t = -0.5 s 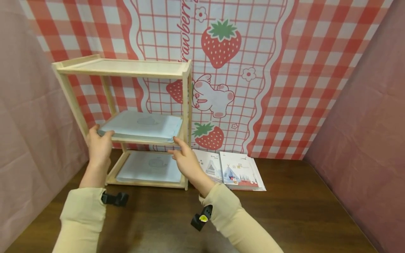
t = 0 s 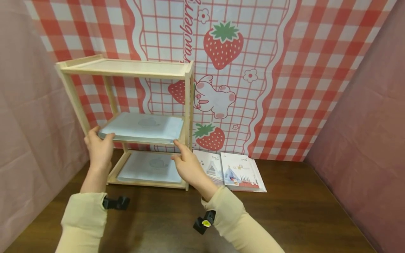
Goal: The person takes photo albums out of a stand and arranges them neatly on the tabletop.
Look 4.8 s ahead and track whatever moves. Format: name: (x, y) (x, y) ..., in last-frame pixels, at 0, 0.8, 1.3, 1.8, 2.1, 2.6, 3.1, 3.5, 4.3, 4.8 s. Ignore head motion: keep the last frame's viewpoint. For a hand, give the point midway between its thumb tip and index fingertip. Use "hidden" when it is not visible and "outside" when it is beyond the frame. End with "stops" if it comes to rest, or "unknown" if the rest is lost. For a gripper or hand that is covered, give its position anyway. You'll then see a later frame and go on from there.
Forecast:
stack of light blue whale albums: (144, 126) (142, 127) (141, 129) (140, 134) (140, 137) (141, 139) (140, 143) (141, 145) (141, 150) (141, 155)
left hand: (110, 130) (108, 132) (107, 134) (103, 137) (102, 141) (104, 148) (105, 150) (107, 152) (109, 158) (113, 163)
right hand: (178, 146) (177, 139) (178, 141) (181, 146) (182, 148) (180, 153) (181, 156) (184, 156) (183, 160) (183, 165)

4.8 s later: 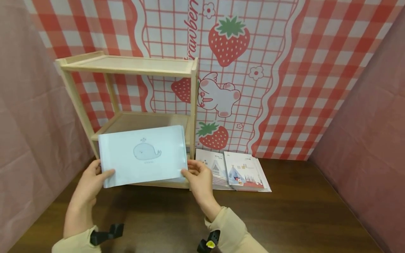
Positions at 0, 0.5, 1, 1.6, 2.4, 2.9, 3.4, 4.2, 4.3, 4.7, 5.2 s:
stack of light blue whale albums: (144, 155) (145, 161) (148, 166) (162, 170) (176, 172) (181, 174) (187, 178) (199, 182) (199, 182) (203, 184) (206, 187)
left hand: (116, 164) (120, 169) (125, 172) (138, 172) (150, 175) (155, 176) (161, 180) (173, 183) (174, 183) (177, 185) (181, 187)
right hand: (188, 165) (189, 171) (193, 176) (205, 182) (216, 185) (219, 185) (225, 188) (234, 191) (235, 192) (237, 192) (241, 190)

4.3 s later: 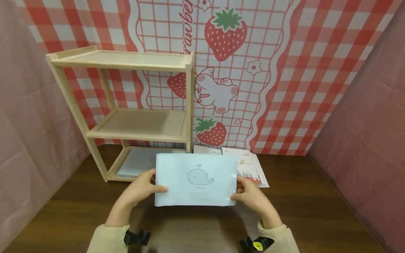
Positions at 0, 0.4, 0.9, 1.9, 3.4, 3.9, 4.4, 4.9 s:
stack of light blue whale albums: (196, 179) (200, 181) (203, 184) (210, 190) (227, 207) (227, 209) stops
left hand: (171, 180) (174, 182) (178, 184) (185, 191) (200, 208) stops
right hand: (232, 189) (235, 189) (238, 187) (246, 190) (257, 203) (257, 205) (260, 206) (262, 208)

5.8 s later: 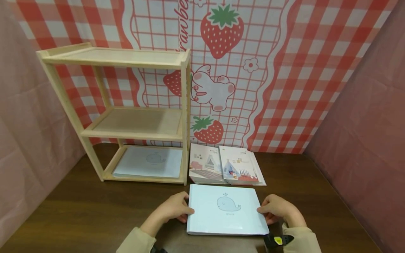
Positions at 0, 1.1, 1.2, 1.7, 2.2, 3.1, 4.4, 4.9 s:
left hand: (197, 207) (194, 204) (193, 203) (183, 191) (172, 180) (152, 167) (125, 171) (122, 171)
right hand: (263, 210) (266, 206) (266, 204) (254, 194) (237, 185) (205, 176) (180, 180) (178, 179)

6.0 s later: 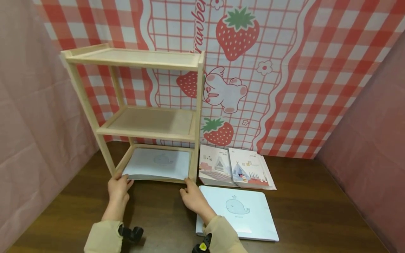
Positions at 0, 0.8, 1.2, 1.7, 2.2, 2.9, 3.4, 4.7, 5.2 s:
stack of light blue whale albums: (158, 164) (152, 167) (151, 169) (150, 170) (149, 173) (150, 177) (151, 180) (148, 187) (148, 192)
left hand: (128, 173) (120, 175) (120, 175) (119, 175) (120, 175) (124, 177) stops
right hand: (187, 182) (184, 182) (184, 180) (184, 182) (183, 184) (185, 186) (183, 192) (180, 201) (181, 204)

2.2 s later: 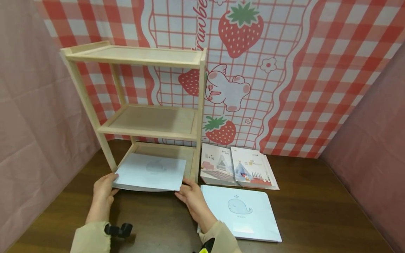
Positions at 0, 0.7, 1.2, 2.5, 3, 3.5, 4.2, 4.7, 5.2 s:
stack of light blue whale albums: (151, 172) (152, 176) (152, 179) (149, 186) (150, 191) (148, 195) (148, 200) stops
left hand: (121, 173) (125, 175) (125, 176) (123, 178) (125, 178) (125, 182) (126, 189) stops
right hand: (184, 184) (187, 185) (184, 191) (181, 200) (182, 204) (182, 208) (182, 214) (182, 210) (194, 197)

